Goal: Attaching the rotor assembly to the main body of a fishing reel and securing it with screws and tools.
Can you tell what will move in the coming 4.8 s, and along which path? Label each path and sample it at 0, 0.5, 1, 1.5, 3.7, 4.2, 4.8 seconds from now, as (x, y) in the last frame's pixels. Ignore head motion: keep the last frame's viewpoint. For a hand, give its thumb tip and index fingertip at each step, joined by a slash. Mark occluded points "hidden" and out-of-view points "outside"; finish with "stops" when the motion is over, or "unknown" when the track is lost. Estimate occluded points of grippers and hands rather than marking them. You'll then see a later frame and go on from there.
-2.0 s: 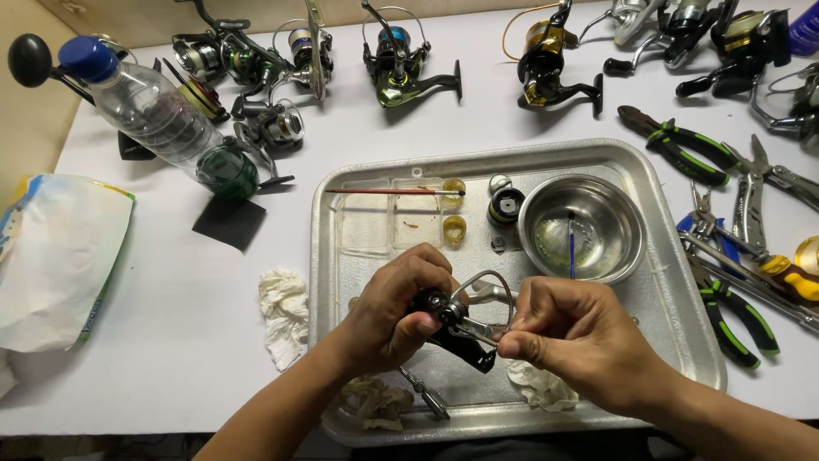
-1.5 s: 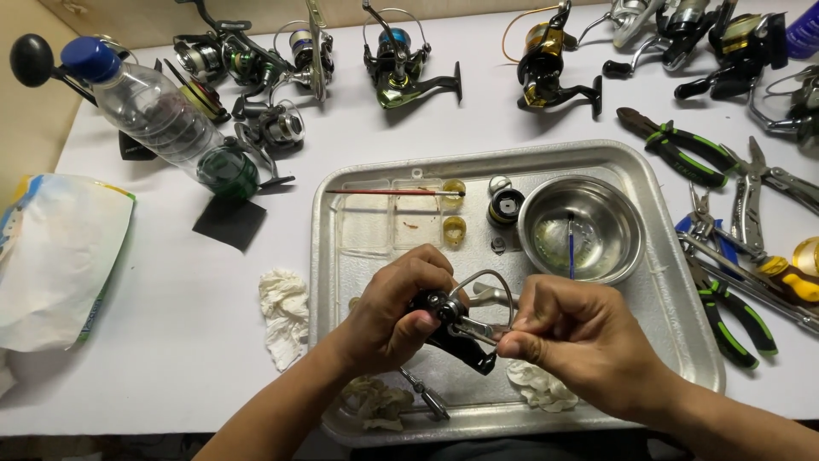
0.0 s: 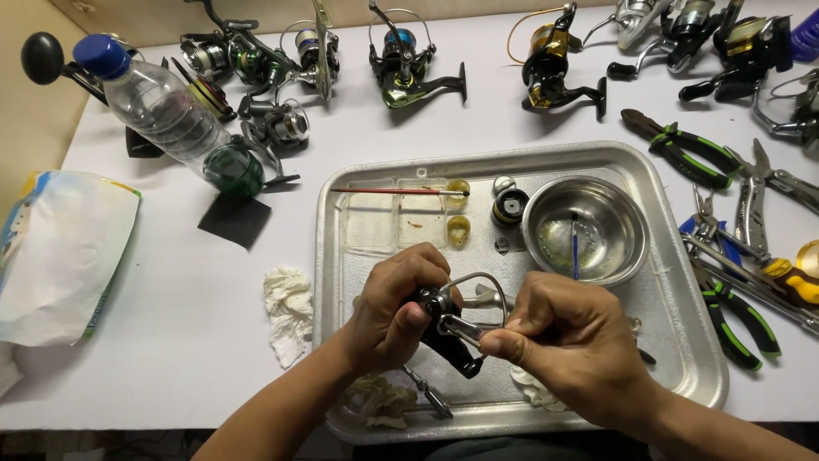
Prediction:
black spinning reel with silver bail: (440, 309) (438, 309) (444, 314) (448, 297) (392, 227) (348, 222) (372, 244)
left hand: (416, 311)/(444, 297) (412, 311)/(439, 299) (421, 316)/(448, 302) (433, 301)/(455, 283) (373, 233)/(401, 193) (373, 241)/(329, 210) (390, 265)/(356, 233)
right hand: (481, 341)/(531, 351) (478, 340)/(532, 347) (481, 344)/(534, 351) (497, 344)/(528, 335) (739, 245)/(714, 275) (443, 272)/(450, 271) (419, 259)/(437, 272)

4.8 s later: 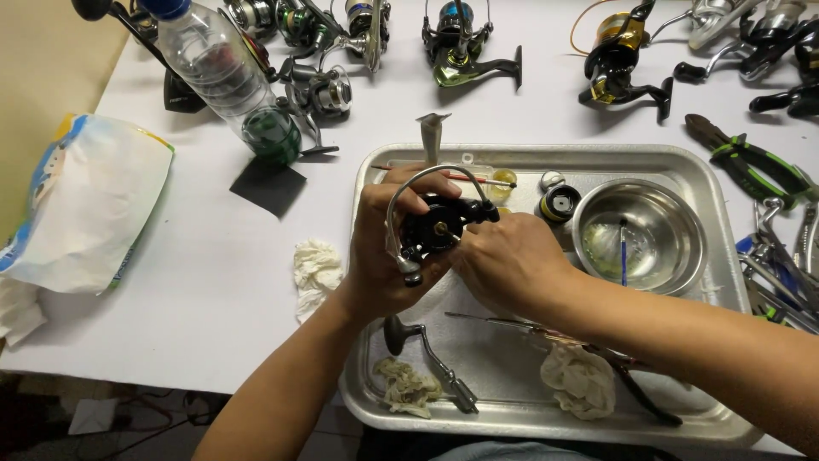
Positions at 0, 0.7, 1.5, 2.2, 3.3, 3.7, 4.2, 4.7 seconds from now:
black spinning reel with silver bail: (435, 227) (452, 227) (469, 241) (474, 252) (477, 259) (476, 256) (477, 255) (475, 246)
left hand: (451, 252)/(420, 213) (486, 248)/(458, 208) (488, 259)/(466, 229) (485, 256)/(471, 238) (496, 262)/(471, 250) (499, 275)/(476, 244) (499, 275)/(479, 239) (492, 267)/(469, 231)
right hand: (459, 248)/(474, 263) (502, 270)/(504, 266) (486, 257)/(492, 247) (488, 264)/(493, 253) (494, 267)/(514, 238) (498, 271)/(515, 241) (500, 269)/(511, 241) (567, 346)/(570, 330)

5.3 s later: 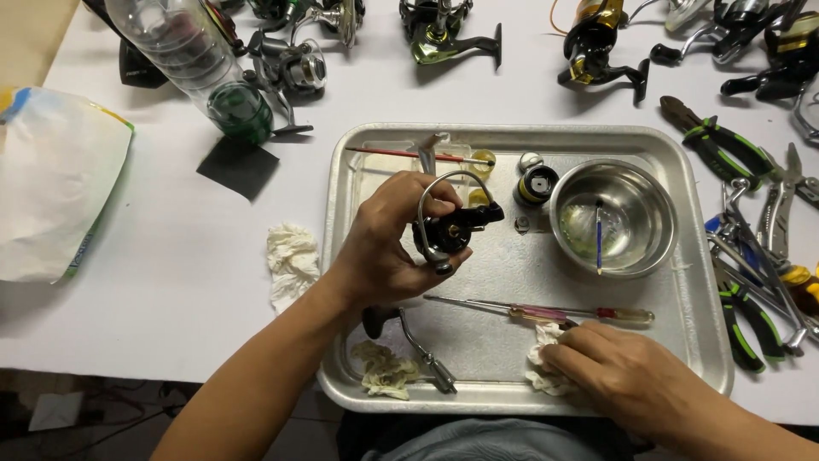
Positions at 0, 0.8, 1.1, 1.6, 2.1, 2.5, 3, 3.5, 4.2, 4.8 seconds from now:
screwdriver with red handle: (507, 309) (523, 316) (559, 315) (563, 288) (563, 283) (560, 281) (559, 281) (561, 275) (556, 283) (564, 285)
right hand: (559, 367)/(548, 358) (548, 325)/(550, 314) (591, 336)/(577, 311) (578, 304)/(569, 287) (580, 297)/(577, 282) (580, 294)/(577, 278) (581, 293)/(576, 279) (579, 285)/(577, 273) (571, 293)/(571, 282) (572, 294)/(576, 284)

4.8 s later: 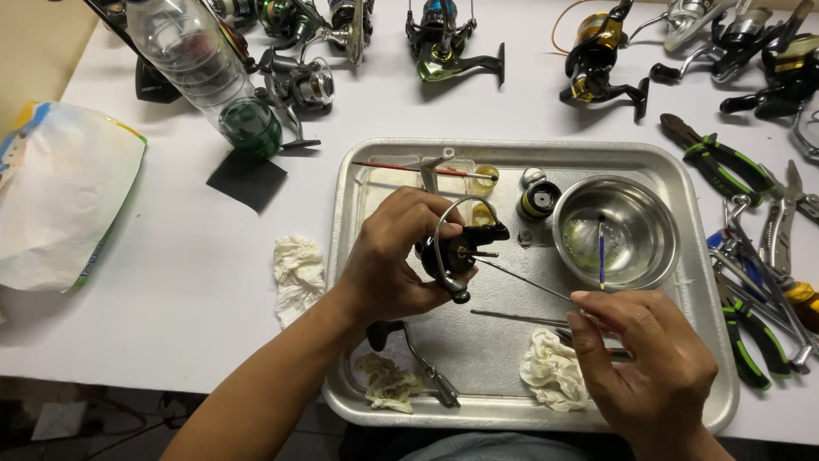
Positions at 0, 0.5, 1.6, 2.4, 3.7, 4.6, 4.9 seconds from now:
screwdriver with red handle: (572, 302) (584, 303) (577, 295) (587, 296) (578, 290) (587, 288) (585, 290)
right hand: (578, 310)/(582, 300) (596, 307)/(595, 302) (591, 300)/(590, 301) (603, 301)/(600, 297) (595, 294)/(589, 291) (601, 284)/(599, 286) (599, 284)/(598, 286)

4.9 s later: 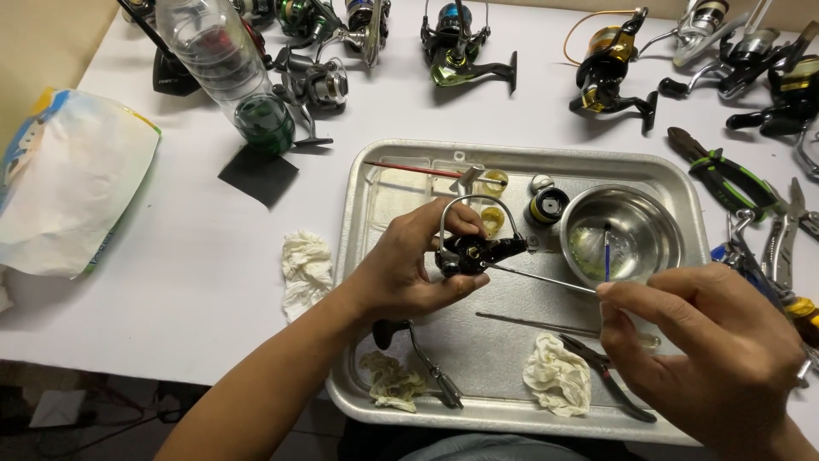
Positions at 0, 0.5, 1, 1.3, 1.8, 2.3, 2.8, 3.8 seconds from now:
screwdriver with red handle: (596, 293) (598, 292) (594, 293) (596, 285) (596, 293) (544, 350) (531, 349) (531, 349)
left hand: (483, 281)/(472, 235) (481, 285)/(474, 238) (482, 285)/(473, 237) (483, 283)/(475, 238) (481, 285)/(477, 243) stops
right hand: (609, 289)/(608, 291) (615, 289)/(613, 290) (609, 289)/(608, 290) (614, 285)/(609, 285) (608, 293)/(606, 291) (544, 365)/(545, 351) (522, 296)/(524, 295) (506, 276)/(517, 273)

